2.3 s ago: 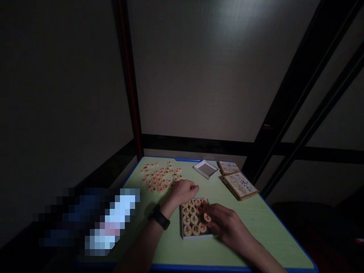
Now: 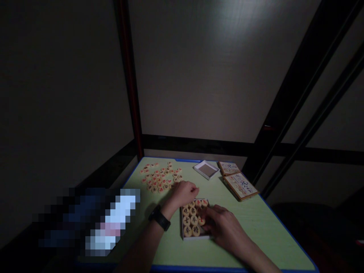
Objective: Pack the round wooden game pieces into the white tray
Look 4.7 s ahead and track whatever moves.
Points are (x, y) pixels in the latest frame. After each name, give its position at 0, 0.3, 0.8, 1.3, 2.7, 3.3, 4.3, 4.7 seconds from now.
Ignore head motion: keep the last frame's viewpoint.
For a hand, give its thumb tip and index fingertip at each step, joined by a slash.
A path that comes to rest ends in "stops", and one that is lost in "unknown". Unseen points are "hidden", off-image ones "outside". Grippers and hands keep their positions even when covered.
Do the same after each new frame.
left hand: (197, 188)/(195, 197) (193, 183)/(194, 189) (179, 174)/(179, 178) (148, 181)/(151, 184) (146, 184)/(152, 184) (148, 186)/(154, 186) (144, 185)/(151, 180) unknown
right hand: (210, 226)/(202, 220) (212, 201)/(208, 199) (204, 186)/(202, 187) (204, 187)/(200, 189) (203, 188)/(199, 189) stops

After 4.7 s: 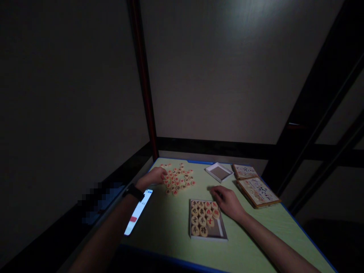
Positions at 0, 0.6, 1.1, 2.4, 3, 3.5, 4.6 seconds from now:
right hand: (213, 192)/(209, 194) (213, 192)/(209, 193) (214, 193)/(210, 195) (214, 193)/(210, 194) (213, 192)/(210, 193) (214, 184)/(211, 180) (216, 184)/(215, 186)

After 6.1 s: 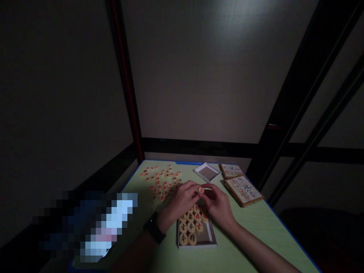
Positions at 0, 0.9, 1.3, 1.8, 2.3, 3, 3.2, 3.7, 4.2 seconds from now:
round wooden piece with red character: (201, 190) (201, 188) (200, 194) (202, 194) (206, 229) stops
left hand: (198, 192)/(205, 190) (203, 191)/(200, 186) (204, 192)/(197, 187) (201, 192)/(198, 189) (198, 197)/(199, 201) (200, 198)/(199, 203) (200, 198)/(198, 203) (201, 196)/(197, 204) (183, 182)/(185, 184)
right hand: (199, 192)/(200, 188) (204, 191)/(199, 186) (201, 196)/(197, 189) (203, 197)/(198, 190) (208, 232)/(199, 222) (210, 236)/(203, 225) (213, 236)/(202, 223) (211, 232)/(206, 221) (205, 188)/(204, 187)

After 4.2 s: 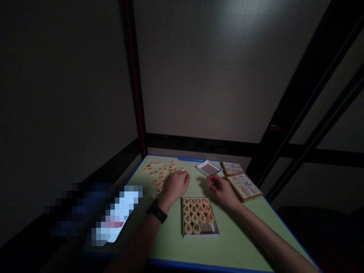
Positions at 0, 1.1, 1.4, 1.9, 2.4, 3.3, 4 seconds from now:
left hand: (187, 177)/(188, 179) (157, 162)/(159, 161) (152, 163)/(156, 161) (147, 168)/(153, 167) (152, 169)/(158, 169) (172, 169)/(173, 170) (182, 171)/(184, 171)
right hand: (208, 184)/(207, 182) (205, 189)/(203, 190) stops

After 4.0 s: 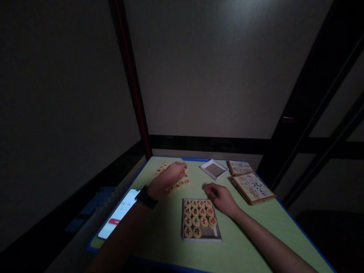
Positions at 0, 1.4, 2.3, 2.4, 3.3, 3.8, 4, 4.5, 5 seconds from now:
round wooden piece with red character: hidden (200, 184) (207, 189) (207, 190) (213, 231) (213, 233) (213, 233) (213, 233) hidden
round wooden piece with red character: hidden (198, 182) (198, 180) (198, 182) (202, 189) (203, 190) (201, 188) (208, 206) (216, 228)
left hand: (183, 171)/(186, 172) (202, 189)/(200, 182) (200, 185)/(197, 181) (200, 185)/(196, 182) (204, 194)/(201, 190) (206, 197)/(200, 190) (205, 197)/(200, 186) (206, 194)/(199, 190) (203, 192)/(203, 187)
right hand: (208, 191)/(205, 193) (203, 192)/(200, 181) (206, 191)/(203, 186) (206, 192)/(203, 187) (213, 250)/(208, 228) (214, 259)/(207, 236) (211, 212)/(207, 205) (200, 196)/(196, 191) (208, 248)/(209, 230)

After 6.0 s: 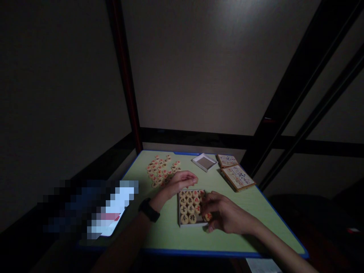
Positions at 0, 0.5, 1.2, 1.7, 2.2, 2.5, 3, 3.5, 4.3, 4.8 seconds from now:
round wooden piece with red character: hidden hidden hidden hidden hidden hidden hidden (183, 166) (194, 180) (195, 181)
left hand: (198, 182)/(197, 180) (201, 187)/(199, 186) (157, 166)/(156, 169) (148, 165)/(151, 165) (150, 164)/(152, 165) (151, 163)/(153, 164) (155, 160)/(156, 163) (184, 162)/(184, 166) (194, 175)/(191, 181) (195, 175)/(193, 182)
right hand: (206, 235)/(202, 223) (207, 235)/(202, 221) (186, 180)/(183, 183) (170, 175)/(163, 177) (166, 175)/(163, 176) (171, 170)/(167, 170) (167, 172)/(163, 170) (186, 169)/(180, 162) (191, 183)/(193, 179) (190, 184)/(196, 179)

